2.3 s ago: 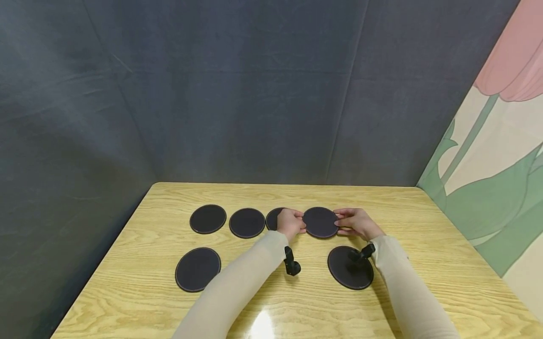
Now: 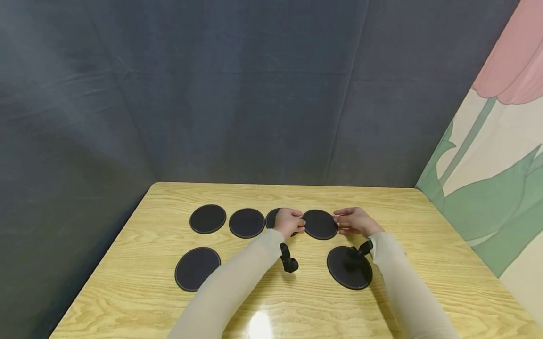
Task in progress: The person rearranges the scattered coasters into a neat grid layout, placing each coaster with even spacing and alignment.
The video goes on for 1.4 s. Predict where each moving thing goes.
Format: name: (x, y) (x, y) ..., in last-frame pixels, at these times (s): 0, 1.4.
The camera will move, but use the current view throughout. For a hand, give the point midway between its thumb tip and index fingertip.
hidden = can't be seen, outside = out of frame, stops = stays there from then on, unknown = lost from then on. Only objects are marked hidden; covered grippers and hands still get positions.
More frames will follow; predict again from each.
left hand: (311, 218) (274, 197)
right hand: (340, 216) (289, 196)

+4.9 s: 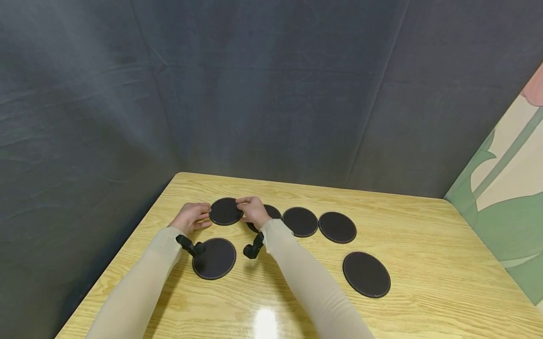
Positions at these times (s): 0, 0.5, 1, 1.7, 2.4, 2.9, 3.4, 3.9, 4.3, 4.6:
round black coaster: (226, 211) (225, 212) (224, 208) (229, 206) (239, 205) (250, 212) (256, 222) (258, 231) (260, 237) (259, 241)
left hand: (216, 205) (214, 209) (214, 205) (219, 202) (228, 203) (239, 209) (246, 219) (248, 227) (248, 232) (249, 235)
right hand: (242, 203) (244, 203) (246, 203) (252, 201) (263, 200) (275, 209) (281, 220) (283, 229) (284, 233) (284, 238)

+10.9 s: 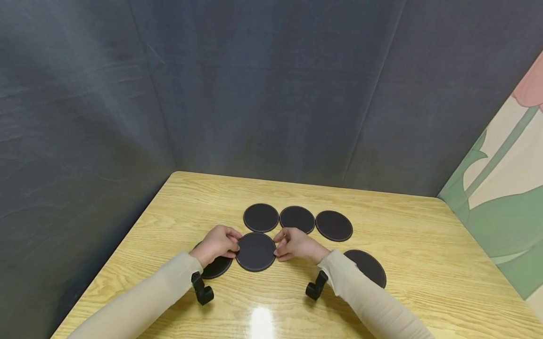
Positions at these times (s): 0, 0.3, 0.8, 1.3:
left hand: (247, 245) (246, 239) (260, 223) (292, 223)
right hand: (281, 248) (285, 242) (301, 228) (331, 227)

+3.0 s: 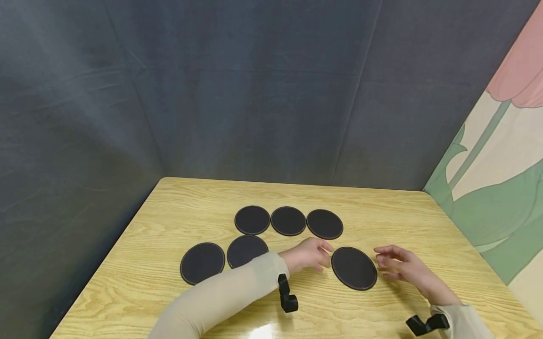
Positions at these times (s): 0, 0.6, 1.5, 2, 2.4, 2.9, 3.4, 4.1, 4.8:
round black coaster: (354, 268) (354, 268) (354, 269) (355, 270) (356, 268) (353, 264) (343, 256) (318, 248) (299, 245)
left hand: (339, 260) (341, 263) (342, 265) (342, 266) (344, 259) (341, 257) (329, 248) (305, 242) (287, 240)
right hand: (381, 255) (379, 258) (374, 257) (375, 260) (375, 260) (373, 257) (363, 249) (340, 239) (321, 236)

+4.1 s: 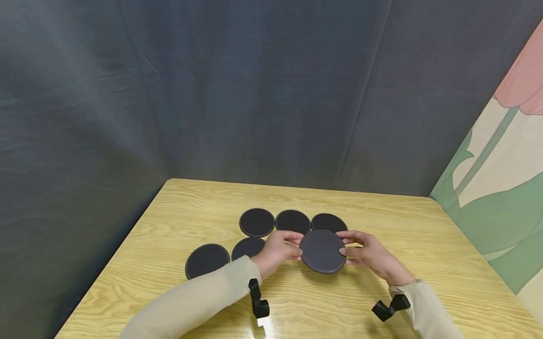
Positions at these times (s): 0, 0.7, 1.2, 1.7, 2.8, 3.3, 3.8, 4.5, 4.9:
round black coaster: (322, 251) (303, 248) (296, 249) (295, 250) (296, 253) stops
left hand: (309, 245) (291, 242) (284, 243) (283, 244) (284, 246) stops
right hand: (344, 243) (325, 240) (317, 241) (316, 243) (317, 248) (317, 250) stops

